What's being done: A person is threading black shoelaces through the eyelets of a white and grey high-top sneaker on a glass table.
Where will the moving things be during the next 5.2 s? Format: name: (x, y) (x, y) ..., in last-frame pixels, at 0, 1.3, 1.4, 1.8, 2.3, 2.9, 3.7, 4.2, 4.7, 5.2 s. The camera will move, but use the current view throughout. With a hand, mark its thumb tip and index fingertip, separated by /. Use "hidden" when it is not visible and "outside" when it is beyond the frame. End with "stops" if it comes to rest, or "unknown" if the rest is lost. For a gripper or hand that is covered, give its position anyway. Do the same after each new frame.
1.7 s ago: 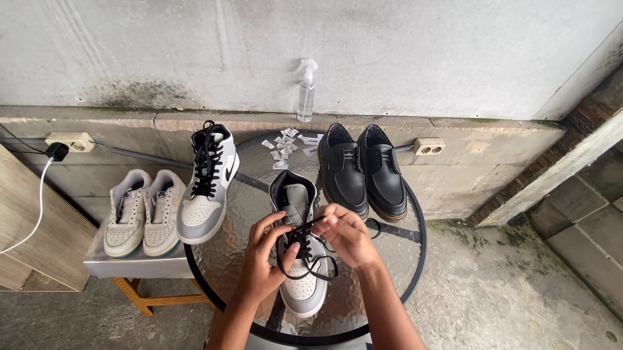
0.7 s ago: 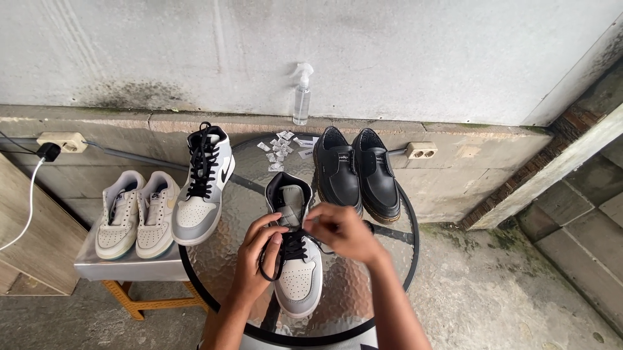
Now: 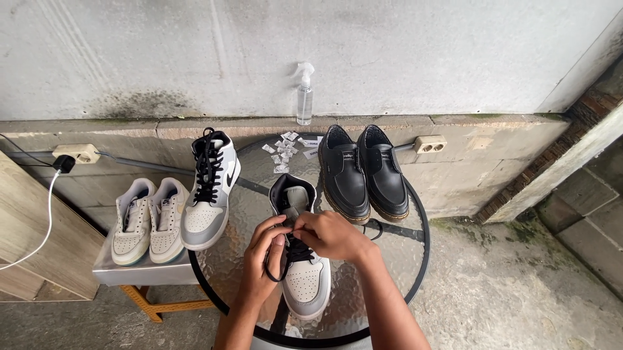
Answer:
black shoelace: (296, 248) (295, 251) (295, 250) (304, 243) (298, 247) (296, 248) (301, 246) (307, 241) (310, 240) (308, 230)
left hand: (280, 238)/(290, 231) (271, 240)/(286, 226) (273, 241)/(287, 226) (290, 245)/(290, 228) (278, 238)/(290, 228) (277, 239)/(290, 228) (285, 241)/(293, 229) (293, 242)/(297, 232) (291, 240)/(298, 230) (297, 245)/(292, 222)
right hand: (297, 233)/(299, 235) (300, 235)/(295, 237) (298, 238)/(298, 239) (318, 224)/(319, 229) (301, 236)/(299, 233) (296, 234)/(295, 234) (302, 229)/(303, 233) (331, 210)/(328, 228) (329, 163)/(327, 189) (360, 94)/(359, 124)

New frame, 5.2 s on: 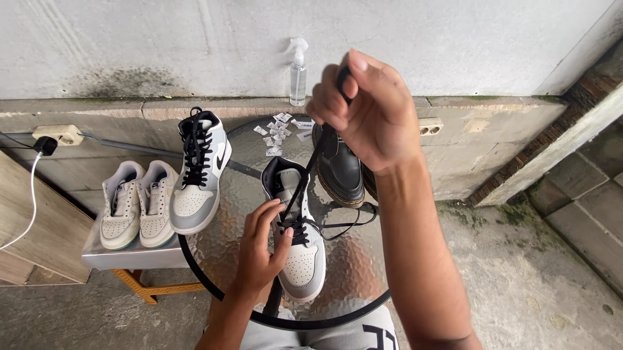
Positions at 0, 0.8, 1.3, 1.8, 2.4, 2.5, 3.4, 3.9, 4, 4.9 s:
black shoelace: (297, 214) (307, 220) (301, 225) (295, 231) (301, 224) (302, 222) (299, 217) (298, 218) (299, 217) (296, 224)
left hand: (289, 230)/(284, 206) (302, 187)/(302, 177) (293, 205)/(278, 190) (300, 202)/(293, 193) (304, 188)/(294, 186) (303, 193)/(294, 192) (298, 183)/(294, 165) (287, 216)/(292, 200) (287, 209)/(292, 198) (194, 236)/(244, 256)
right hand: (353, 64)/(352, 98) (326, 141)/(324, 157) (313, 200)/(323, 198) (299, 221)/(300, 217) (328, 199)/(327, 199) (329, 188)/(326, 189) (317, 153)/(313, 149) (304, 158)/(300, 155) (302, 157)/(296, 153) (300, 175)/(296, 175)

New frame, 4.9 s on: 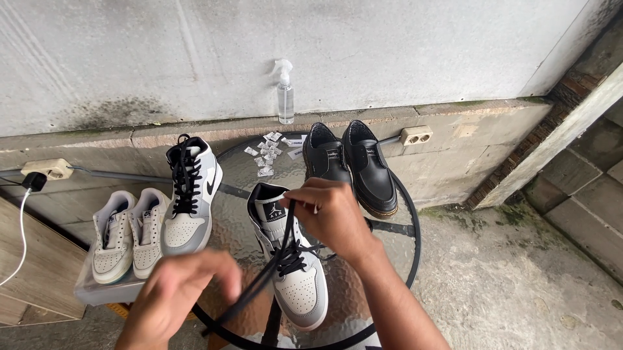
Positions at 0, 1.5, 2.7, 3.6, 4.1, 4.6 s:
left hand: (173, 282)/(231, 293) (271, 253)/(272, 250) (273, 245)/(277, 240) (277, 245)/(276, 244) stops
right hand: (287, 200)/(283, 200) (293, 242)/(285, 241) (296, 246)/(287, 241) (292, 243)/(298, 243) (288, 240)/(297, 243) (329, 210)/(323, 215)

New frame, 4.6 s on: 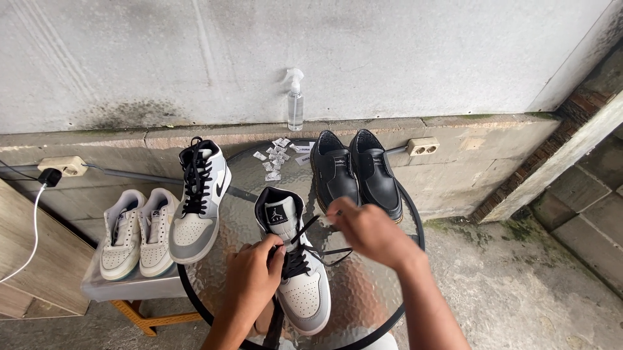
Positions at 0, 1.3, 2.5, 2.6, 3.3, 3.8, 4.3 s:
left hand: (282, 251)/(281, 250) (276, 252)/(277, 244) (288, 252)/(280, 254) (287, 252)/(282, 252) (294, 255)/(280, 252) (289, 251)/(284, 255) (295, 258)/(283, 244)
right hand: (336, 217)/(329, 222) (361, 201)/(361, 211) (295, 250)/(297, 240) (296, 252)/(305, 247) (306, 241)/(309, 241) (296, 248)/(299, 244) (301, 237)/(309, 244)

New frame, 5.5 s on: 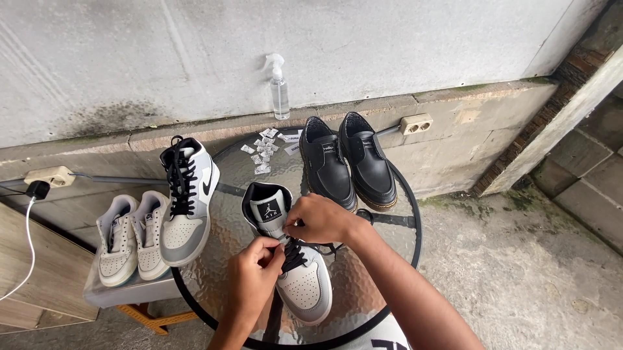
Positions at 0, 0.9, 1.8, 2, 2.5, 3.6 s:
left hand: (284, 249)/(280, 251) (285, 253)/(272, 238) (282, 249)/(278, 251) (281, 249)/(276, 252) (281, 250)/(277, 252) (271, 209)/(269, 205)
right hand: (288, 229)/(288, 236) (296, 240)/(303, 239) (289, 235)/(296, 251) (287, 238)/(292, 253) (289, 232)/(291, 237) (305, 215)/(306, 212)

